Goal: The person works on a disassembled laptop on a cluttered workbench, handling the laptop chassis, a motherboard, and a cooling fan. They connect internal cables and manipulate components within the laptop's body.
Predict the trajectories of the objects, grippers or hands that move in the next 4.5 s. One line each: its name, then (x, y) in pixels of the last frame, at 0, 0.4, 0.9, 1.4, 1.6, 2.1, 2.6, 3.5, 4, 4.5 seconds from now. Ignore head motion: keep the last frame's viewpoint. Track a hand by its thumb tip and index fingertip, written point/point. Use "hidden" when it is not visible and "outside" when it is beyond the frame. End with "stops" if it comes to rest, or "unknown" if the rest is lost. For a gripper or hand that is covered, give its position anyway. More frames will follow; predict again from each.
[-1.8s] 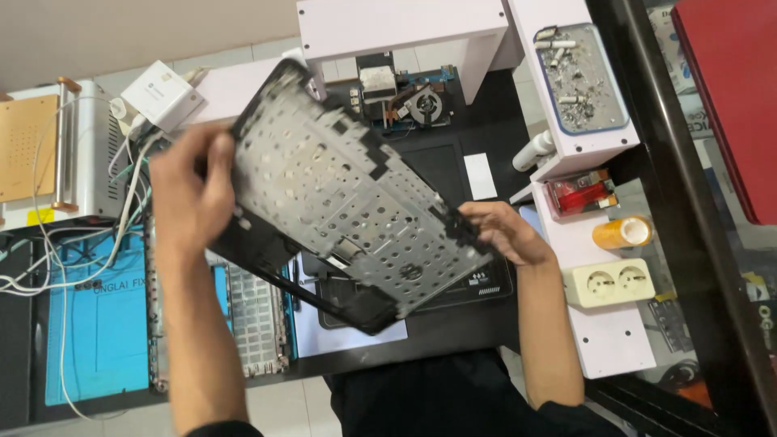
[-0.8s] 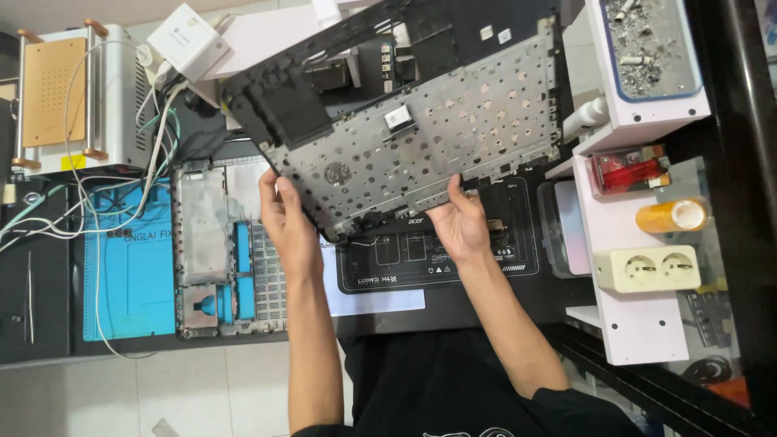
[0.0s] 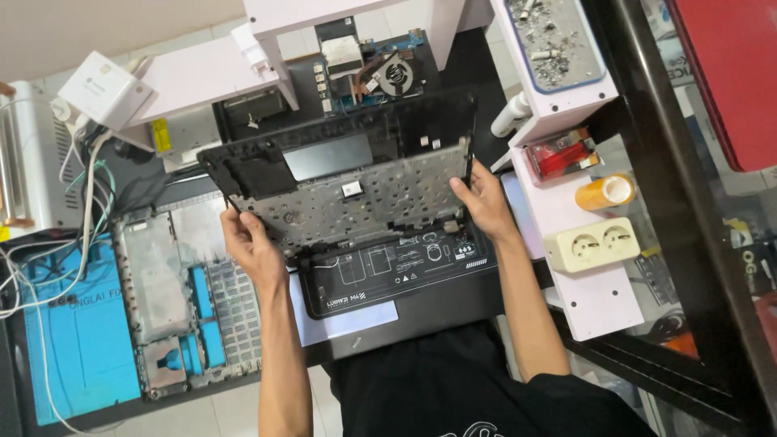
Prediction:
laptop top case with silver keyboard backplate: (346, 180) (352, 180) (357, 180) (357, 183) (358, 183) (358, 188) (359, 192) (361, 190) stops
left hand: (246, 211)/(252, 209) (255, 212)/(259, 210) (259, 212)/(255, 203) (270, 222)/(264, 211) (272, 222)/(265, 208) (301, 259)/(295, 247) (300, 279)/(299, 261) (302, 271)/(305, 260) (302, 270)/(306, 259) (296, 268)/(300, 258)
right hand: (449, 184)/(447, 160) (456, 179)/(453, 157) (449, 181)/(450, 162) (442, 182)/(448, 155) (443, 184)/(448, 155) (455, 224)/(453, 202) (457, 243)/(450, 220) (463, 237)/(459, 216) (463, 243)/(456, 220) (465, 247)/(462, 225)

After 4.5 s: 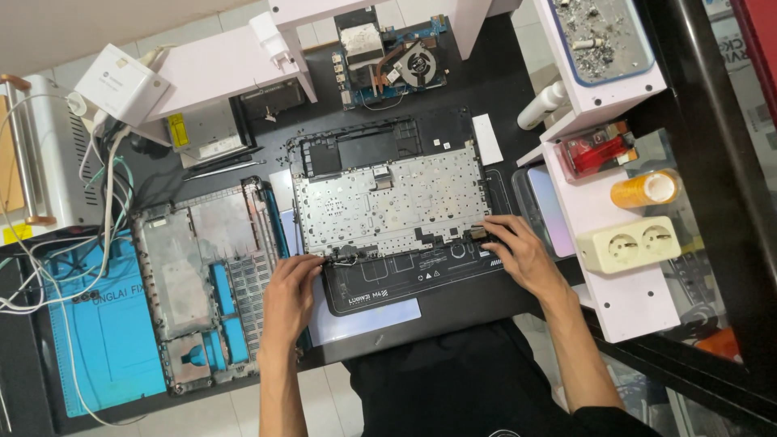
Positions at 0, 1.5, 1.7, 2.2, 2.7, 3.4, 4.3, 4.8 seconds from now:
left hand: (316, 269)/(319, 258) (485, 250)/(480, 230) (481, 251)/(477, 235) (480, 248)/(478, 231) (476, 248)/(481, 231) (471, 247)/(478, 234) (472, 240)/(478, 237) (470, 236)/(477, 233)

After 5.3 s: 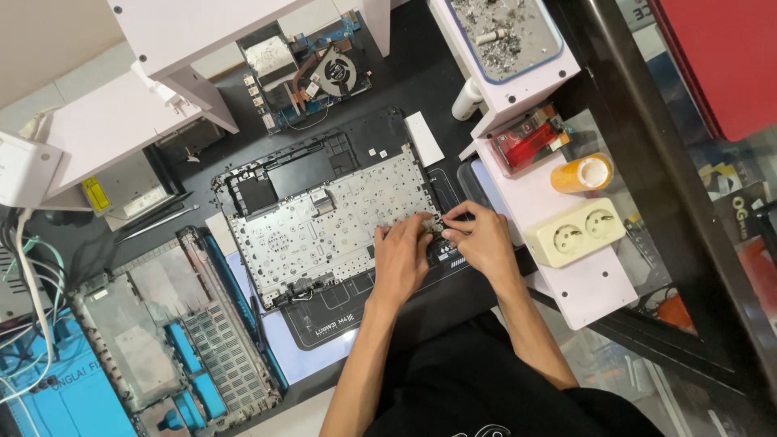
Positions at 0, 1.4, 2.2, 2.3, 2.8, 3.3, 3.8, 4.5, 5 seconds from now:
left hand: (427, 237)/(430, 226) (426, 234)/(427, 225) (418, 231)/(420, 220) (414, 231)/(418, 219) (379, 266)/(380, 260) (293, 333)/(286, 324) (261, 321)/(255, 308) (253, 315)/(252, 296) (252, 306)/(252, 297)
right hand: (443, 231)/(449, 219) (444, 231)/(449, 219) (443, 232)/(451, 224) (442, 233)/(450, 223) (442, 233)/(448, 217) (373, 266)/(373, 257) (306, 311)/(293, 288) (270, 321)/(267, 291) (266, 312)/(265, 290)

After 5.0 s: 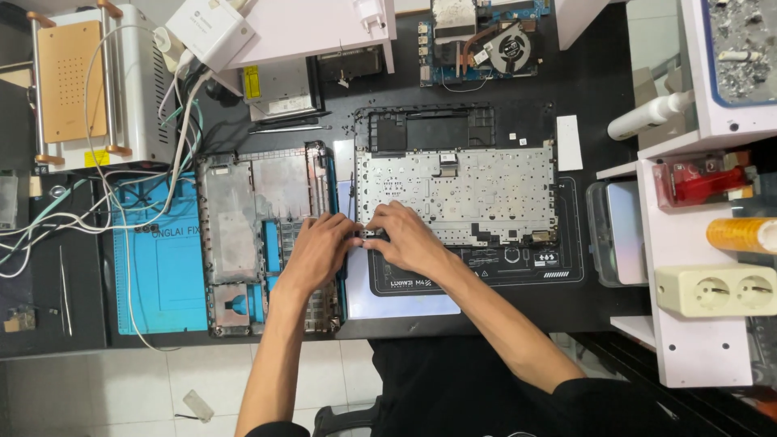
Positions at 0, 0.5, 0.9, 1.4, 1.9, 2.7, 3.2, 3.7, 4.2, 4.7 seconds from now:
laptop top case with silver keyboard backplate: (455, 175) (452, 178) (452, 177) (456, 177) (453, 174) (453, 175) (463, 169) (450, 172) (449, 161) (452, 247)
left hand: (358, 239)/(358, 230) (359, 232)/(353, 234) (361, 228)/(354, 225) (365, 230)/(352, 214) (360, 228)/(356, 216) (378, 218)/(351, 204) (365, 207)/(346, 205) (332, 214)/(328, 213) (370, 262)/(361, 236) (279, 257)/(351, 224)
right hand: (367, 249)/(371, 230) (370, 236)/(373, 232) (372, 230)/(373, 220) (376, 233)/(376, 221) (374, 233)/(376, 222) (533, 213)/(564, 194) (546, 200)/(564, 184) (575, 204)/(580, 186) (511, 223)/(498, 189) (535, 234)/(507, 210)

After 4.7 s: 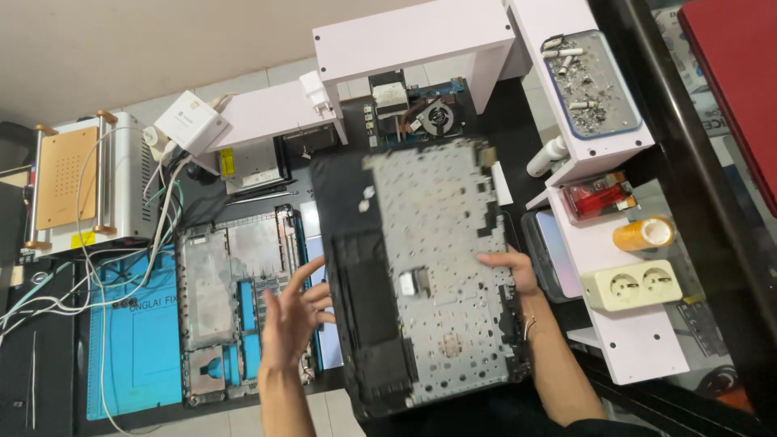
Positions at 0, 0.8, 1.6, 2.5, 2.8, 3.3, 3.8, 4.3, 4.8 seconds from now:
laptop top case with silver keyboard backplate: (419, 277) (433, 267) (445, 284) (434, 235) (435, 232) (435, 232) (428, 237) stops
black screwdriver: hidden hidden (372, 220) (372, 220) (372, 220) (372, 220) (344, 238) (326, 244) (322, 232)
left hand: (262, 292)/(325, 261) (316, 331)/(339, 330) (350, 295)/(342, 292) (348, 248)/(343, 254) (349, 249)/(345, 255) (351, 253)/(346, 261) (333, 261)/(328, 260) (330, 259)/(324, 266) (325, 247)/(321, 250)
right hand: (484, 256)/(461, 239) (541, 278)/(512, 262) (512, 256)/(518, 235) (504, 223)/(521, 198) (504, 226)/(515, 202) (509, 222)/(514, 202) (504, 223)/(504, 208) stops

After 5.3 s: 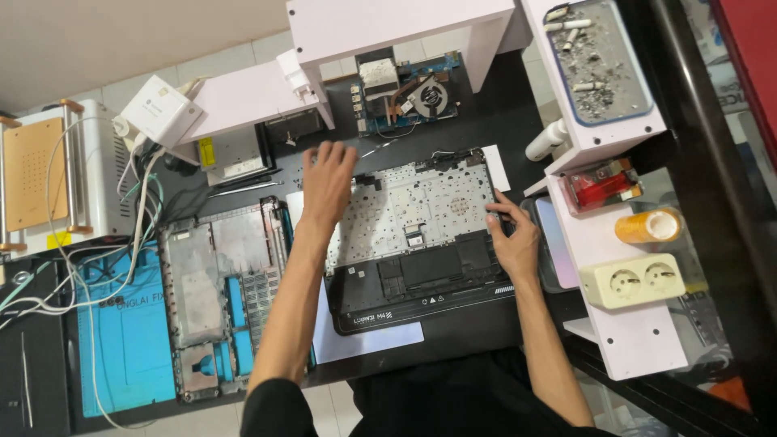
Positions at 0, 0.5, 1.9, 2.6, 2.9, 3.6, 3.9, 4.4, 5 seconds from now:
laptop top case with silver keyboard backplate: (413, 231) (413, 231) (401, 234) (402, 237) (401, 235) (404, 233) (403, 233) (400, 235) (391, 232)
left hand: (341, 171)/(350, 157) (340, 151)/(343, 139) (313, 271)/(310, 254) (314, 266)/(294, 243) (308, 264)/(301, 247) (290, 271)/(284, 265) (223, 247)/(222, 242) (179, 260)/(149, 258) (172, 273)/(159, 262)
right hand: (489, 217)/(490, 206) (491, 219)/(492, 207) (489, 224)/(487, 213) (489, 225)/(488, 213) (489, 224)/(488, 211) (490, 221)/(487, 209) (489, 219)/(487, 207) (479, 219)/(476, 204) (207, 245)/(196, 226)

